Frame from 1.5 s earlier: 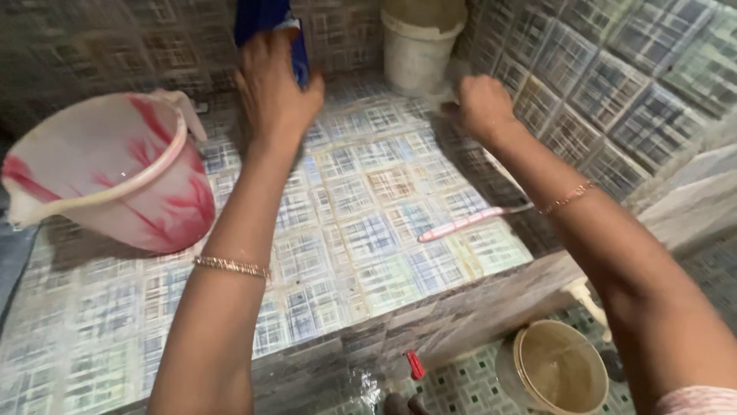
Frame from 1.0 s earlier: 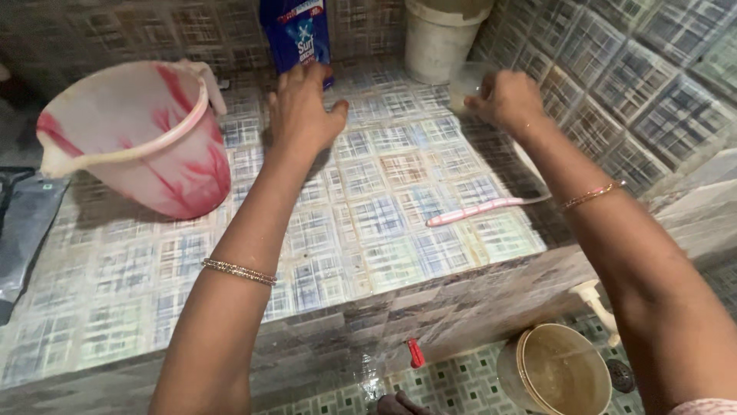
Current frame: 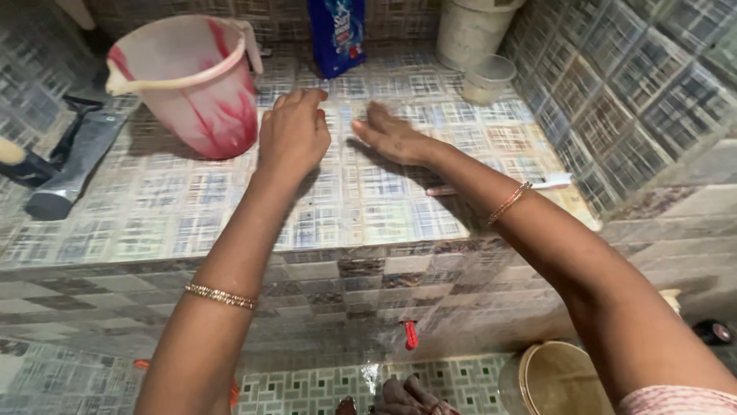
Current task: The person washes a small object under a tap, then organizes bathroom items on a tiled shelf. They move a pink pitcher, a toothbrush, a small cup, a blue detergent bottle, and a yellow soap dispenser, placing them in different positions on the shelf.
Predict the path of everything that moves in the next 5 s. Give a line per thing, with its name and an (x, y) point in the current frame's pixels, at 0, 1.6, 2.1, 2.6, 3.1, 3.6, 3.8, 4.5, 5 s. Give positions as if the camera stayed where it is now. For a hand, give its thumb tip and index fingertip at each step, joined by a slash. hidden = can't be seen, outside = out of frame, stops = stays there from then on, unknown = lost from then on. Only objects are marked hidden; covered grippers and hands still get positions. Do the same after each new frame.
pink and white plastic pitcher: (190, 86) (97, 155) (251, 107) (164, 114) (151, 97) (165, 84) stops
blue Surf detergent pouch: (339, 35) (339, 35) (339, 35) (339, 35) (339, 35) (339, 35) (341, 26) (360, 44) (500, 26)
left hand: (318, 113)/(322, 96) (56, 99)/(10, 87) (272, 63)/(274, 38) (160, 75)/(145, 82) (202, 123)/(139, 41) (325, 33)/(301, 6) (327, 32)/(303, 17) (335, 27)/(327, 21) (429, 45)/(427, 36)
right hand: (358, 125)/(374, 104) (248, 158)/(249, 156) (324, 58)/(316, 67) (396, 72)/(403, 73) (378, 81)/(399, 74) (365, 79)/(379, 79) (409, 88)/(423, 89) (440, 77)/(449, 69) (514, 29)/(515, 23)

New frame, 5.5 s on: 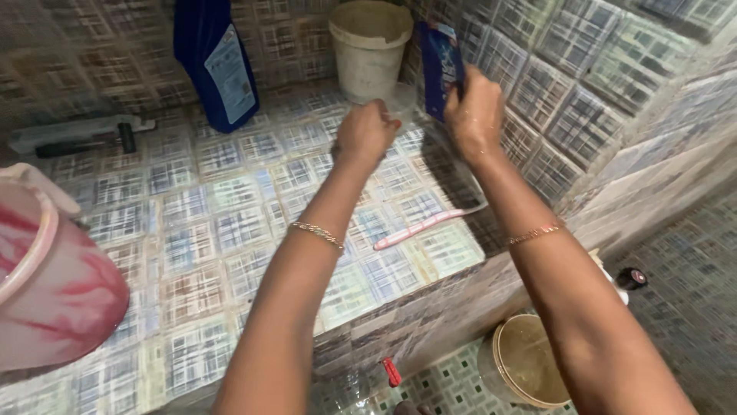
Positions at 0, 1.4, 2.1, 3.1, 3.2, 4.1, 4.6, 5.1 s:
pink and white plastic pitcher: (48, 274) (48, 274) (48, 274) (48, 274) (48, 274) outside (199, 298) (110, 201)
blue cleaner bottle with red cap: (217, 63) (219, 63) (338, 97) (438, 102) (439, 103) (449, 94) stops
left hand: (399, 125)/(386, 114) (219, 56)/(144, 25) (325, 100)/(301, 57) (428, 119)/(409, 77) (430, 121)/(410, 75) (99, 245)/(11, 257) (262, 209)/(196, 197) (195, 162)/(158, 144)
right hand: (457, 86)/(458, 77) (437, 125)/(441, 118) (459, 139)/(457, 120) (450, 148)/(443, 124) (449, 147)/(441, 127) (394, 184)/(394, 164) (331, 156)/(329, 157) (270, 114)/(254, 105)

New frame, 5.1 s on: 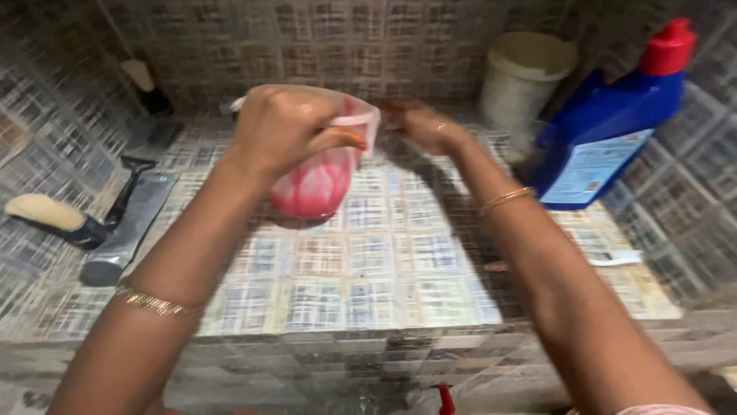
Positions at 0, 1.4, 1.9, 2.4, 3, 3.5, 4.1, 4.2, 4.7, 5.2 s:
pink and white plastic pitcher: (313, 159) (172, 166) (167, 160) (164, 163) (182, 169) (178, 171) hidden hidden hidden hidden
black and silver razor: hidden (267, 115) (384, 100) (473, 145) (473, 151) (463, 171) (587, 256) (671, 284) outside outside
left hand: (359, 145)/(335, 125) (232, 190)/(183, 177) (229, 189)/(184, 163) (223, 185)/(178, 173) (224, 199)/(172, 154) (418, 196)/(432, 153) (539, 272)/(550, 262) (600, 305)/(604, 291) outside outside
right hand: (404, 121)/(392, 111) (281, 137)/(284, 125) (405, 109)/(416, 103) (472, 153)/(487, 139) (484, 151)/(488, 141) (468, 173)/(460, 166) (639, 249)/(595, 247) (669, 295)/(642, 279) outside outside

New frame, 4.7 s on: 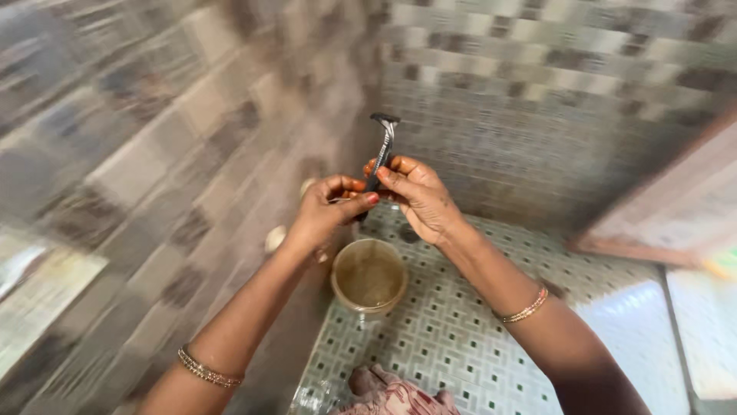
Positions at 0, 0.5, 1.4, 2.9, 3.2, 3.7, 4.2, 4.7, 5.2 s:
black and silver razor: (381, 159) (549, 160) (703, 46) outside outside stops
left hand: (372, 197)/(369, 189) (496, 171)/(500, 156) (676, 64)/(669, 61) outside outside outside outside outside outside
right hand: (384, 171)/(376, 168) (550, 159)/(543, 160) (685, 78)/(689, 65) outside outside outside outside outside unknown

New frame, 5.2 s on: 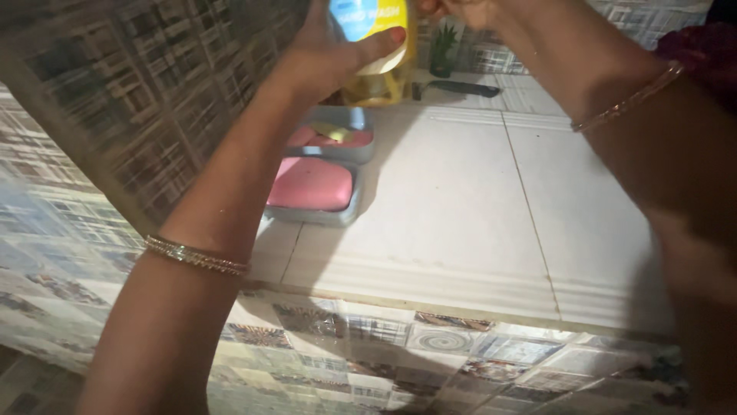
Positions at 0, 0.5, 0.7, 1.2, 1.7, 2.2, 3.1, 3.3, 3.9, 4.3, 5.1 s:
yellow hand wash pump bottle: (373, 44) (295, 45) (303, 46) (317, 139) (229, 327) outside hidden hidden hidden hidden hidden
left hand: (407, 30)/outside (321, 34)/(268, 6) (324, 21)/outside (329, 128)/(303, 94) (242, 332)/(228, 250) outside unknown

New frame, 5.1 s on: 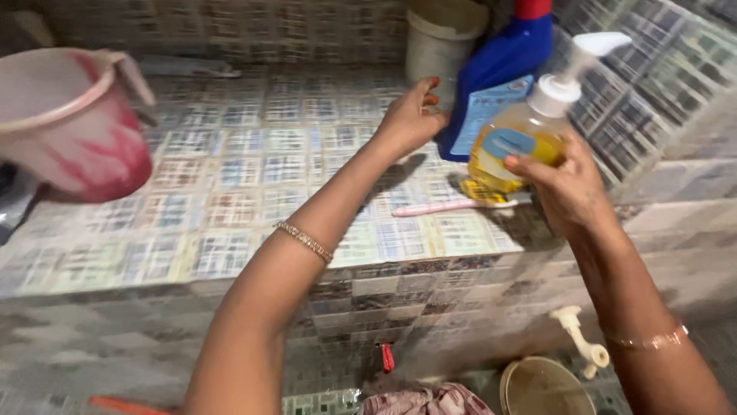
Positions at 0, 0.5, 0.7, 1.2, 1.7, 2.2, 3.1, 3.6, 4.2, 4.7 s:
blue cleaner bottle with red cap: (497, 81) (490, 79) (499, 78) (419, 48) (374, 29) (371, 22) (366, 9) (366, 9) (366, 9) hidden
yellow hand wash pump bottle: (521, 144) (490, 148) (499, 148) (498, 132) (502, 130) (458, 102) (378, 76) stops
pink and white toothbrush: (461, 206) (461, 206) (461, 206) (461, 206) (461, 206) (461, 206) (461, 206) (461, 206) (461, 206) (543, 167)
left hand: (446, 118)/(435, 76) (445, 142)/(435, 111) (467, 130)/(455, 91) (415, 71)/(393, 28) (374, 63)/(357, 27) (370, 57)/(342, 11) (379, 87)/(376, 59) (380, 90)/(370, 60) (356, 130)/(352, 105) (444, 170)/(431, 149)
right hand: (513, 163)/(527, 124) (504, 156)/(506, 118) (509, 159)/(514, 121) (509, 147)/(517, 102) (511, 143)/(524, 106) (471, 109)/(479, 75) (388, 77)/(385, 46) (390, 67)/(393, 52) (461, 167)/(450, 154) (512, 179)/(505, 172)

